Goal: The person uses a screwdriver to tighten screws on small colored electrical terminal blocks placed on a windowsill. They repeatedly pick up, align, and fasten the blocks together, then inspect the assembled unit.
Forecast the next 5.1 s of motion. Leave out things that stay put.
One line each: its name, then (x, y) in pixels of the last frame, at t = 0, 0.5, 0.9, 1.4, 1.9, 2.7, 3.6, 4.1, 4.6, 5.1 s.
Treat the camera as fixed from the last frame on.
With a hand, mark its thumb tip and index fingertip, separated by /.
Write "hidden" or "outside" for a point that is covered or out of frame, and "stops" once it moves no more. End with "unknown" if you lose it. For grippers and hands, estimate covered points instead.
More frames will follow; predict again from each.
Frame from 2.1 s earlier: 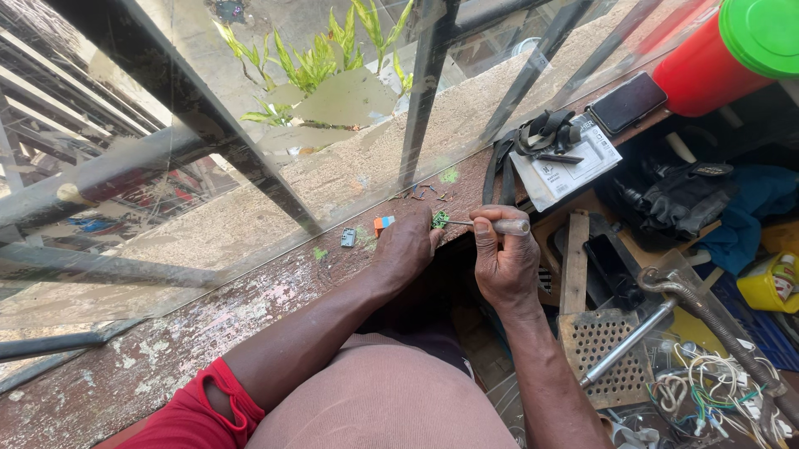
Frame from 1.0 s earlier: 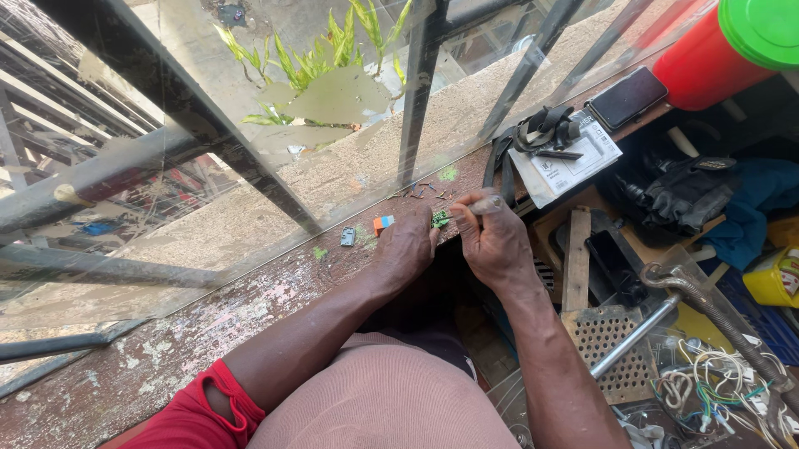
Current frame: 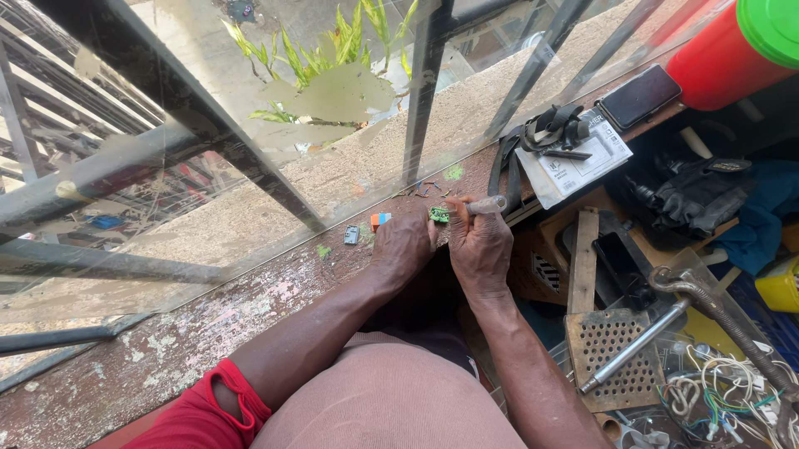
clear-handled screwdriver: (476, 207) (478, 201) (476, 200) (475, 201) (463, 200) (489, 195) (471, 201) (494, 211) (490, 201) (482, 195)
left hand: (437, 220)/(422, 228) (434, 222)/(426, 224) (435, 220)/(424, 223) (432, 217)/(423, 221) (429, 215)/(422, 219) (429, 220)/(422, 220) (425, 218)/(419, 222) (427, 224)/(420, 219) stops
right hand: (449, 203)/(457, 205) (449, 198)/(457, 198) (447, 197)/(461, 201) (445, 204)/(455, 202) (431, 200)/(434, 215) (449, 195)/(446, 201) (441, 207)/(441, 206) (456, 210)/(443, 212) (447, 205)/(438, 208) (442, 210)/(440, 210)

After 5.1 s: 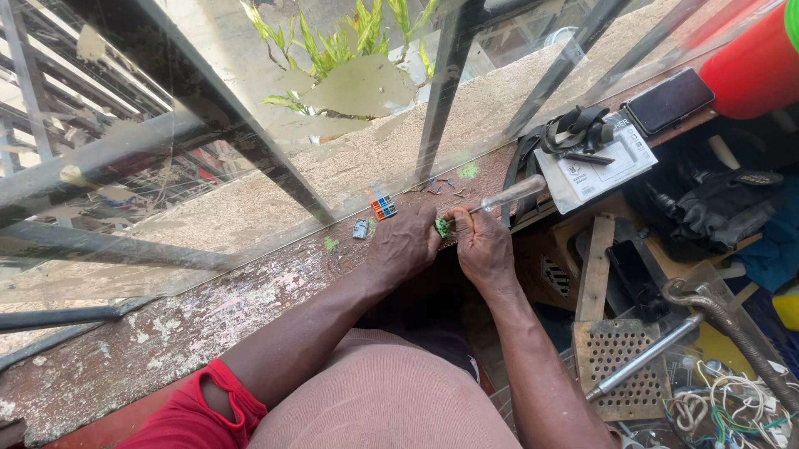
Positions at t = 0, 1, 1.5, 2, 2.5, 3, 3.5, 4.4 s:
clear-handled screwdriver: (497, 198) (520, 228) (515, 234) (524, 212) (469, 199) (466, 189) stops
green terminal block: (442, 227) (450, 228) (445, 222) (436, 229) (417, 229) (421, 230) (444, 235) (442, 225)
orange, blue and grey terminal block: (383, 207) (383, 207) (383, 207) (383, 207) (383, 207) (383, 207) (378, 213) (392, 221)
left hand: (433, 228)/(426, 224) (442, 228)/(434, 224) (431, 213)/(429, 200) (443, 243)/(427, 222) (428, 243)/(420, 218) (415, 238)/(416, 220) (378, 243)/(367, 217) (387, 235)/(390, 204)
right hand: (455, 212)/(452, 212) (463, 225)/(467, 222) (462, 225)/(465, 220) (481, 213)/(469, 214) (448, 210)/(456, 232) (434, 253)/(436, 221) (449, 241)/(447, 224) (451, 230)/(445, 208)

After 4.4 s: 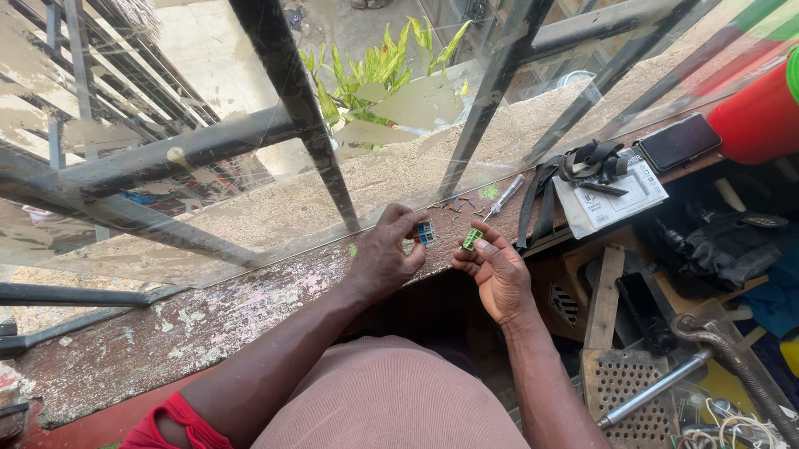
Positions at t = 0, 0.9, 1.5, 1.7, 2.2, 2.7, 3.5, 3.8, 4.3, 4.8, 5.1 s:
green terminal block: (472, 239) (472, 238) (477, 240) (474, 240) (489, 240) (492, 242) (485, 249) (480, 244) (482, 241) (489, 243) (489, 242)
orange, blue and grey terminal block: (423, 233) (451, 238) (456, 239) (458, 241) (460, 239) (462, 240) (462, 242) (459, 240) (463, 242) (468, 241) (471, 240)
left hand: (421, 245)/(426, 216) (449, 251)/(454, 223) (451, 250)/(463, 220) (454, 252)/(464, 221) (458, 252)/(463, 217) (460, 254)/(464, 225) (457, 253)/(463, 223) (452, 253)/(462, 225) (460, 256)/(464, 226) (465, 255)/(468, 226) (469, 256)/(471, 226)
right hand: (481, 245)/(475, 225) (481, 247)/(481, 229) (488, 244)/(483, 228) (480, 255)/(477, 230) (507, 246)/(484, 231) (511, 245)/(486, 233) (505, 246)/(491, 233) (496, 242)/(489, 232) (493, 252)/(488, 228) (495, 257)/(493, 230) (490, 258)/(494, 231)

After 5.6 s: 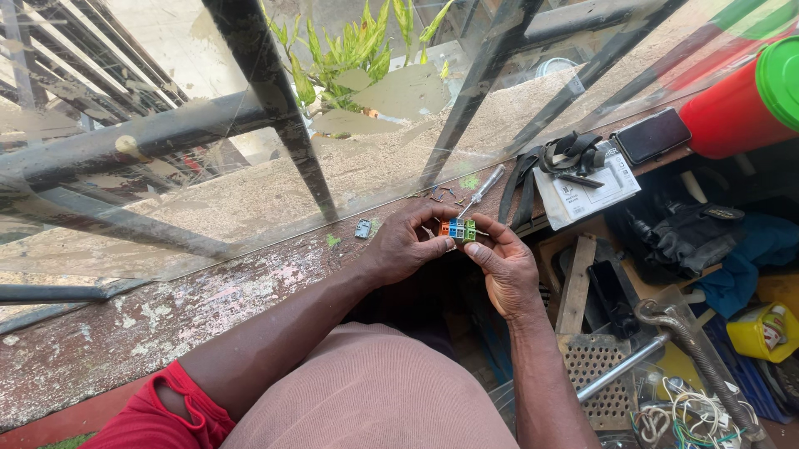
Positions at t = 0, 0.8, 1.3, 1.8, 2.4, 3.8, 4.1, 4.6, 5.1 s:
green terminal block: (469, 229) (472, 229) (464, 234) (449, 234) (451, 241) (443, 256) (442, 259) (446, 258) (442, 268)
orange, blue and grey terminal block: (453, 228) (456, 228) (456, 223) (445, 222) (449, 227) (445, 244) (445, 246) (451, 244) (449, 255)
left hand: (452, 244)/(457, 217) (454, 245)/(461, 218) (451, 242)/(467, 201) (442, 240)/(460, 199) (446, 248)/(452, 199) (436, 270)/(448, 228) (434, 272)/(448, 233) (431, 267)/(451, 227) (431, 277)/(456, 236)
right hand: (471, 247)/(474, 220) (472, 249)/(475, 218) (458, 250)/(473, 225) (446, 256)/(458, 223) (448, 251)/(458, 217) (443, 267)/(453, 231) (446, 270)/(454, 234) (448, 269)/(459, 232) (445, 279)/(458, 242)

